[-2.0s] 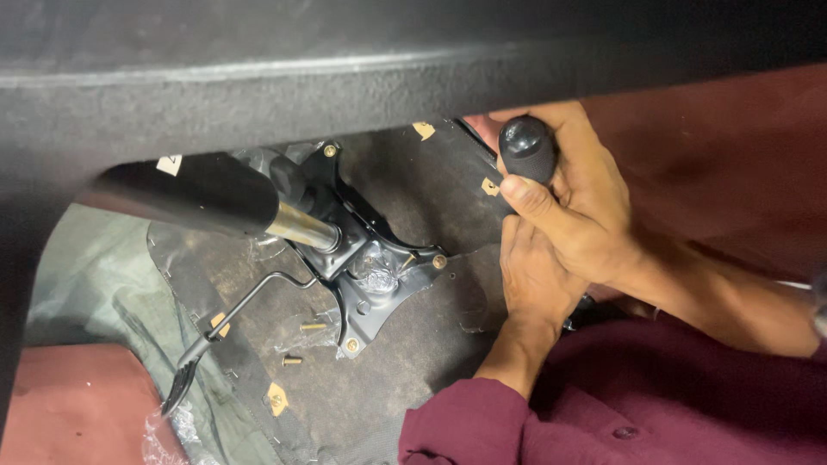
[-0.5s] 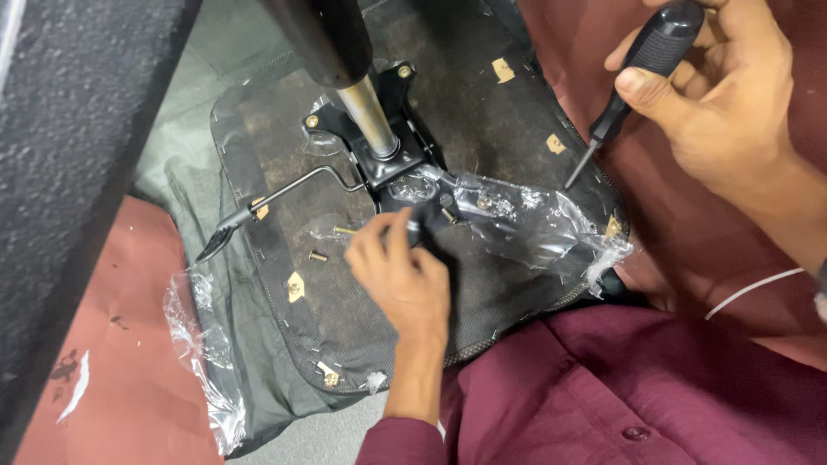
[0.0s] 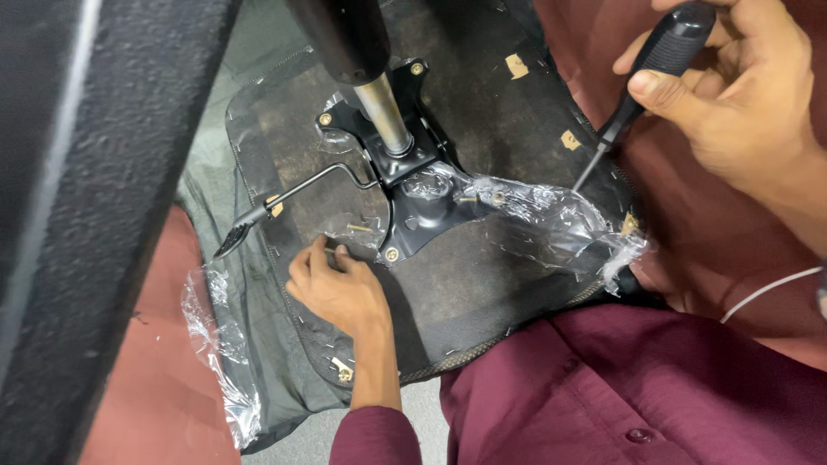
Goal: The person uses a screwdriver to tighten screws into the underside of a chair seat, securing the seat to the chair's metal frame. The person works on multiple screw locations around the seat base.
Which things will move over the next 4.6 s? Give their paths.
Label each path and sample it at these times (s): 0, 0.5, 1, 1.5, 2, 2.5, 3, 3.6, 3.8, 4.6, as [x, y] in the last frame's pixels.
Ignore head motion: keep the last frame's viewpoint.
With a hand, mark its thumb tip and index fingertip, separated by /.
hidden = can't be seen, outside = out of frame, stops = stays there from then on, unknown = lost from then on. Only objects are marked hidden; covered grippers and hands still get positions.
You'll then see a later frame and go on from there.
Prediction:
black-handled screwdriver: [650, 75] [661, 68] [676, 57] [676, 48] [673, 45] [673, 48] [674, 44] [675, 42] [674, 43] [663, 42]
brass screw: [331, 252] [390, 217] [453, 179] [520, 138] [556, 139] stops
left hand: [342, 251]/[324, 238] [408, 221]/[392, 207] [503, 159]/[490, 156] [530, 137]/[528, 119] [565, 136]/[567, 131] [564, 138]/[563, 107] [564, 143]/[556, 93] [556, 148]/[566, 95] [554, 145]/[563, 95] [565, 139]/[557, 136]
right hand: [638, 74]/[668, 14] [664, 63]/[675, 46] [670, 52]/outside [664, 59]/outside [646, 64]/outside [644, 63]/outside [642, 59]/outside [643, 54]/outside [643, 57]/outside [633, 56]/outside

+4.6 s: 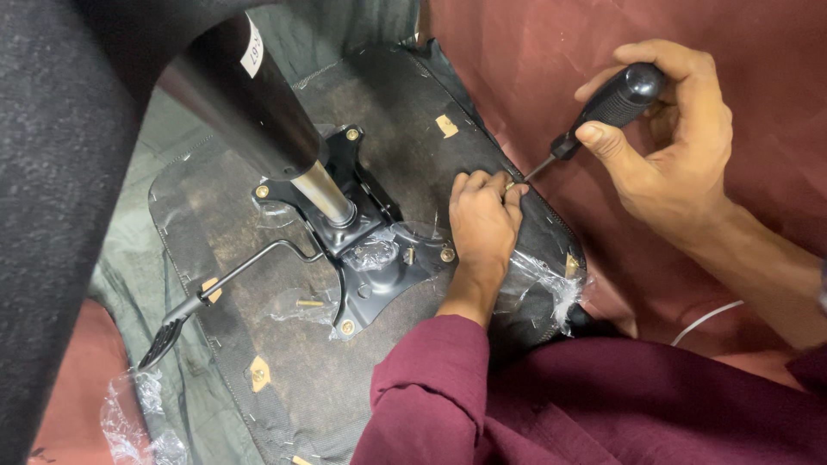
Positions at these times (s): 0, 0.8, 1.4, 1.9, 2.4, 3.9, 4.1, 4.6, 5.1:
black-handled screwdriver: [602, 112] [588, 91] stops
right hand: [577, 124]/[630, 65] [562, 98]/[609, 39] [565, 103]/[609, 43] stops

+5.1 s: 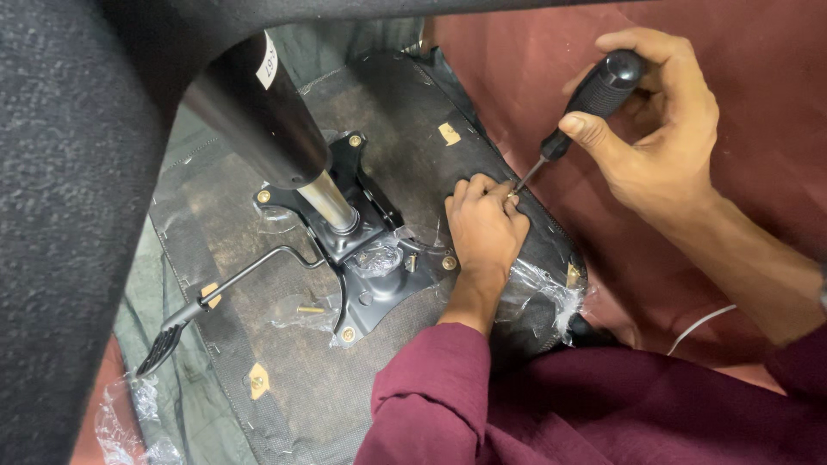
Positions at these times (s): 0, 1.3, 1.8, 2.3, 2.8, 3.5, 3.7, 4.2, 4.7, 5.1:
black-handled screwdriver: [589, 105] [578, 104] [579, 105] [580, 103] [580, 104] [575, 106] [570, 112] [566, 110] stops
left hand: [511, 199]/[515, 186] [520, 192]/[511, 188] [519, 196]/[513, 184] [518, 203]/[518, 188] [522, 194]/[505, 182] [515, 200]/[512, 183] [522, 196]/[511, 183] [512, 209]/[515, 165] [506, 210]/[509, 167] [518, 195]/[507, 175]
right hand: [564, 119]/[612, 58] [553, 120]/[598, 58] [557, 117]/[603, 64] [559, 116]/[609, 63] [561, 116]/[608, 60] [555, 119]/[591, 61] [550, 124]/[582, 64] [546, 124]/[578, 58] stops

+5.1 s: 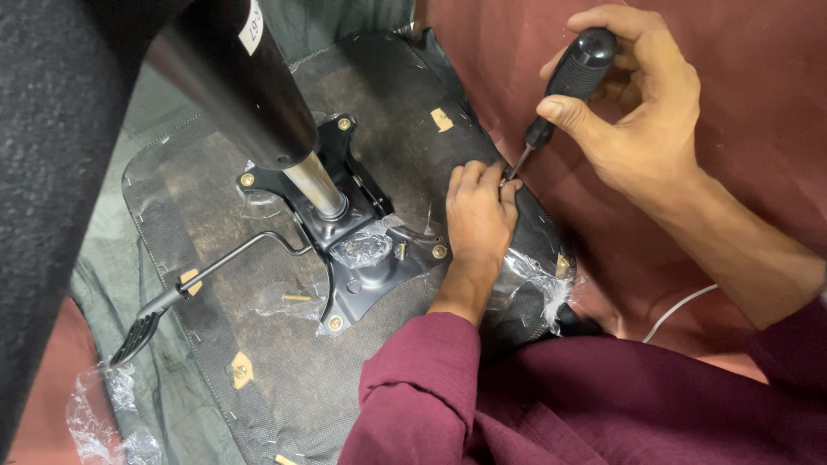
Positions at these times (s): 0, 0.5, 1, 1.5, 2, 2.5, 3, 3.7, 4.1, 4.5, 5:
black-handled screwdriver: [565, 89] [564, 90] [565, 86] [562, 89] [550, 95] [552, 94] [565, 98] [572, 97] [566, 103] [554, 105] [573, 105]
left hand: [513, 182]/[503, 162] [516, 188]/[499, 152] [508, 190]/[506, 151] [517, 177]/[511, 164] [511, 180]/[511, 174] [513, 183]/[514, 176] [517, 176]/[514, 174] [516, 180]/[514, 182] [521, 178]/[510, 168] [513, 190]/[512, 181] [515, 182]/[514, 180]
right hand: [542, 105]/[584, 37] [541, 105]/[582, 38] [540, 103]/[581, 35] [538, 105]/[579, 35] [539, 112]/[571, 31] [551, 121]/[567, 36] [536, 117]/[577, 40] [540, 111]/[590, 33] [546, 122]/[585, 56] [546, 132]/[577, 49] [546, 125]/[589, 56]

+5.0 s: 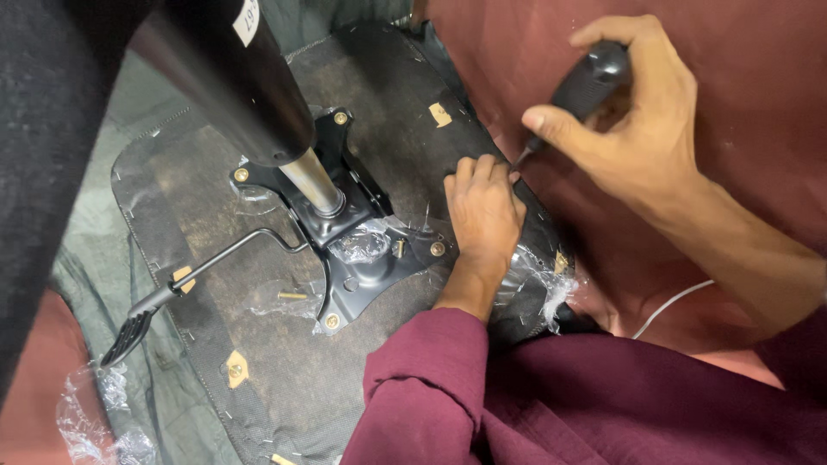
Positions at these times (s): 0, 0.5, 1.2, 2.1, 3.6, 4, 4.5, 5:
black-handled screwdriver: [572, 98] [579, 105] [570, 95] [553, 100] [546, 96] [558, 90] [578, 111] [572, 99]
right hand: [545, 119]/[590, 48] [535, 113]/[585, 46] [539, 109]/[616, 32] [542, 119]/[577, 38] [539, 121]/[582, 49] [538, 122]/[599, 33] [541, 120]/[603, 44] [552, 111]/[614, 55]

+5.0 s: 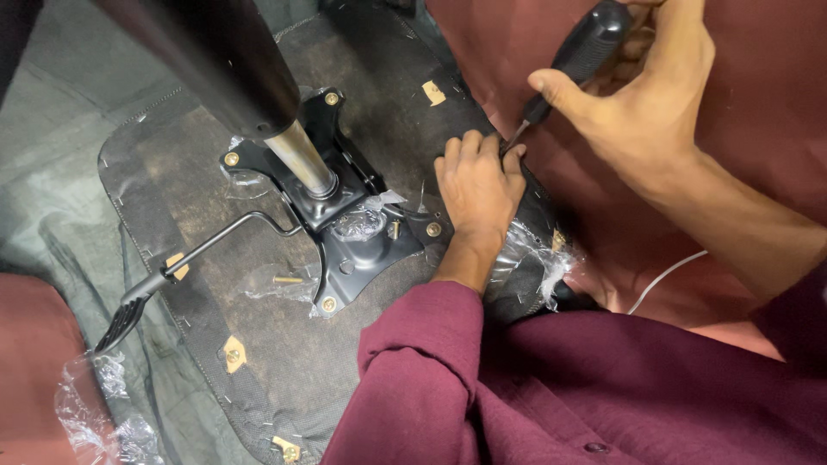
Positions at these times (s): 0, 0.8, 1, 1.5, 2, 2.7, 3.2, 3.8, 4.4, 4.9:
black-handled screwdriver: [569, 67] [573, 77] [559, 75] [557, 67] [544, 62] [543, 69] [565, 76] [544, 63] [553, 69] [589, 90]
left hand: [515, 149]/[501, 150] [511, 155]/[503, 158] [509, 157]/[505, 157] [509, 156]/[505, 153] [509, 153]/[502, 151] [508, 156]/[500, 151] [511, 173]/[505, 133] [511, 152]/[502, 151] [511, 152]/[506, 148] [515, 153]/[513, 146]
right hand: [548, 81]/[612, 18] [541, 85]/[610, 13] [545, 97]/[587, 1] [535, 88]/outside [533, 92]/[569, 5] [535, 96]/[569, 15] [547, 101]/[590, 18] [537, 93]/[584, 7] [543, 90]/[575, 18] [550, 90]/[658, 26]

